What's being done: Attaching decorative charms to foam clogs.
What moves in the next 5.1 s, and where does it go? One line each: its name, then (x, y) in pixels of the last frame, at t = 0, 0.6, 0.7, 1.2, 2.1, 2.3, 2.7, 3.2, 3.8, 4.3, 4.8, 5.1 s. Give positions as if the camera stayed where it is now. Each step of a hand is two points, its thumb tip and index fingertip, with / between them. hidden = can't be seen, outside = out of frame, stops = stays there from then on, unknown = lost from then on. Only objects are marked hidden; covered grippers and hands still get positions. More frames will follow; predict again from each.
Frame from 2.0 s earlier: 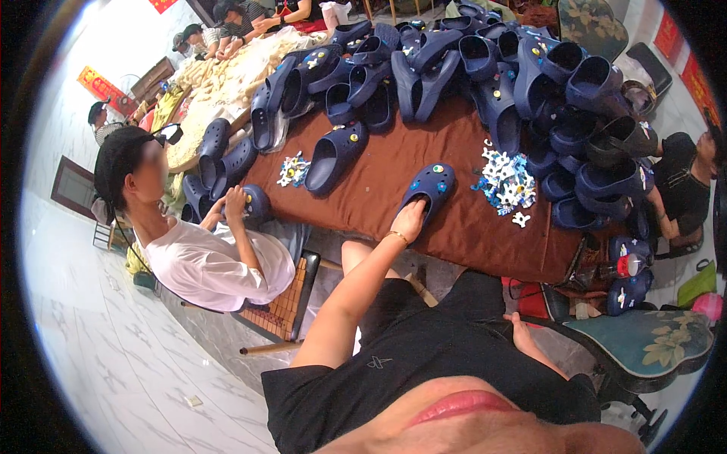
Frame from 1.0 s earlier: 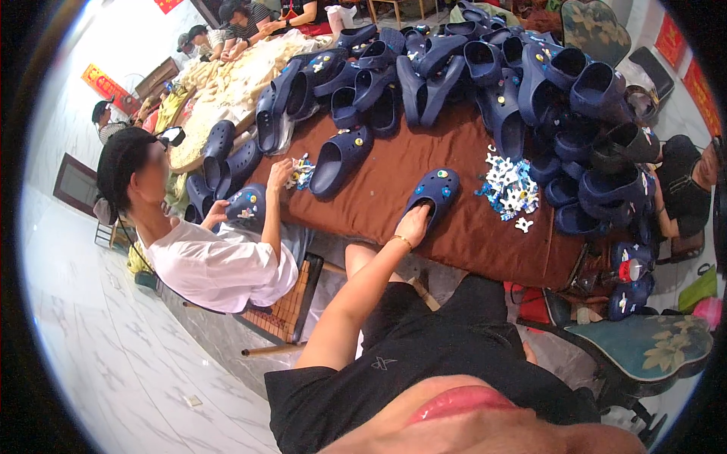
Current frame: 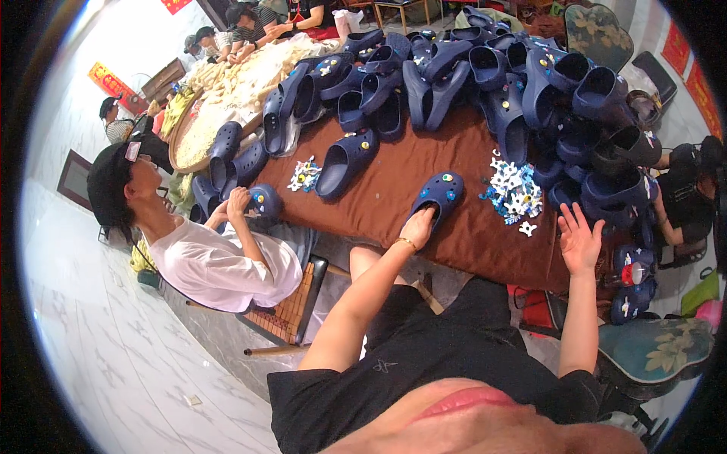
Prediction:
blue flower charm: hidden hidden hidden hidden (468, 179) (466, 174) (483, 96) (476, 85) (477, 95) (482, 101) (484, 109) (487, 98)
left hand: (431, 221)/(434, 210) (431, 223)/(433, 211) (431, 222)/(434, 210) (433, 228)/(436, 216) (440, 226)/(442, 224) stops
right hand: (605, 219)/(576, 205) (537, 192)/(527, 192) (516, 197)/(514, 192) (495, 198)/(494, 196) (473, 183)/(476, 180) (472, 175)/(475, 174) (488, 101)/(474, 98) (486, 87)/(474, 87) (485, 99)/(474, 97) (490, 103)/(480, 101) (492, 112)/(481, 110) (495, 102)/(482, 100)

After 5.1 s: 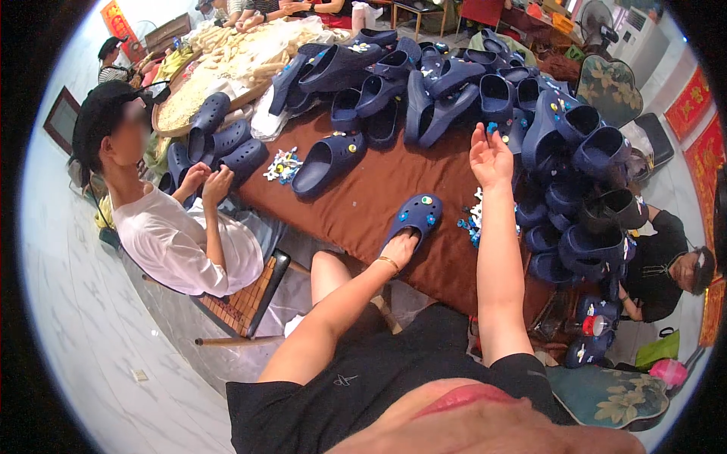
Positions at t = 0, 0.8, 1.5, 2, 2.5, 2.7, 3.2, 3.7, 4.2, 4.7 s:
blue flower charm: (492, 128) (506, 110) (419, 200) stops
right hand: (497, 132)/(484, 127) (509, 116)/(499, 111) (423, 201)/(423, 196) (423, 202)/(420, 199) (470, 217)/(471, 213) (471, 223)/(472, 222) (467, 229)/(468, 224) (442, 208)/(444, 205) (436, 214)/(435, 214) (436, 208)/(438, 203)

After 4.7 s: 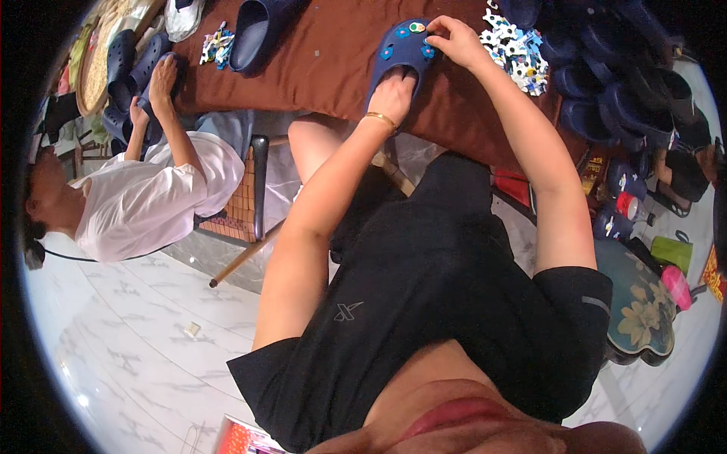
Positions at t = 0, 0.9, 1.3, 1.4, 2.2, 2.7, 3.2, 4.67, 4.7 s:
left hand: (406, 88)/(408, 85) (413, 85)/(415, 80) (413, 86)/(415, 80) (413, 87)/(414, 81) (410, 88)/(411, 82) (407, 87)/(409, 83) (414, 90)/(415, 85) (400, 103)/(401, 83) (400, 107)/(401, 88)
right hand: (429, 40)/(431, 34) (431, 48)/(443, 46) (436, 71)/(435, 83) (433, 74)/(432, 86) (436, 63)/(435, 65) unknown

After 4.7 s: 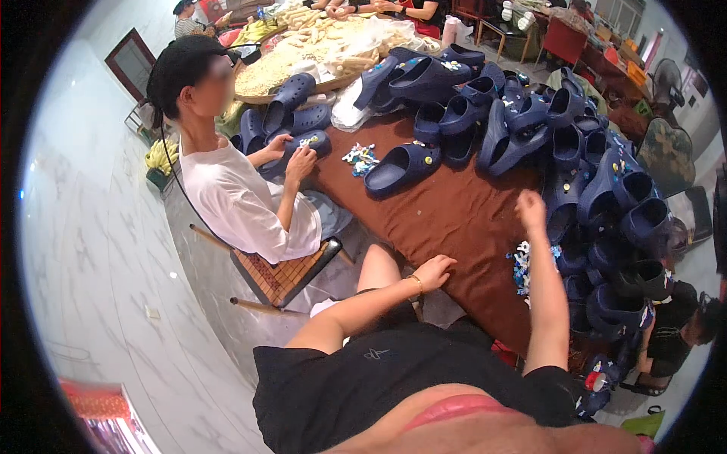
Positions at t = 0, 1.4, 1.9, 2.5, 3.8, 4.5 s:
navy clog with green and pink charms: (463, 112) (468, 145) (465, 236) (454, 230) stops
left hand: (451, 275)/(458, 262) (447, 186)/(452, 175) (429, 268)/(433, 257) (445, 251)/(448, 247) stops
right hand: (528, 196)/(531, 191) (484, 249)/(493, 238) (511, 241)/(509, 236) (445, 218)/(450, 217) (468, 219)/(477, 215) (468, 224)/(479, 222)

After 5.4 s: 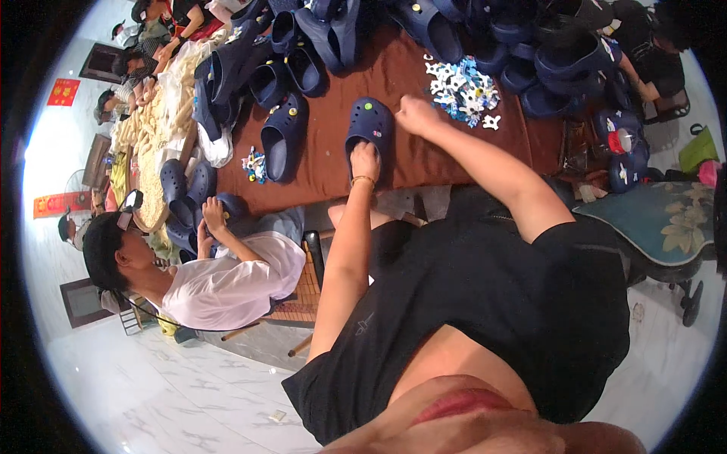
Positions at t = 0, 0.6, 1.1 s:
navy clog with green and pink charms: (368, 134) (397, 132) (398, 132)
left hand: (374, 154)/(372, 151) (403, 152)/(400, 150) (405, 152)/(402, 151)
right hand: (400, 112)/(406, 108) (461, 88)/(459, 81) (465, 82)/(465, 78)

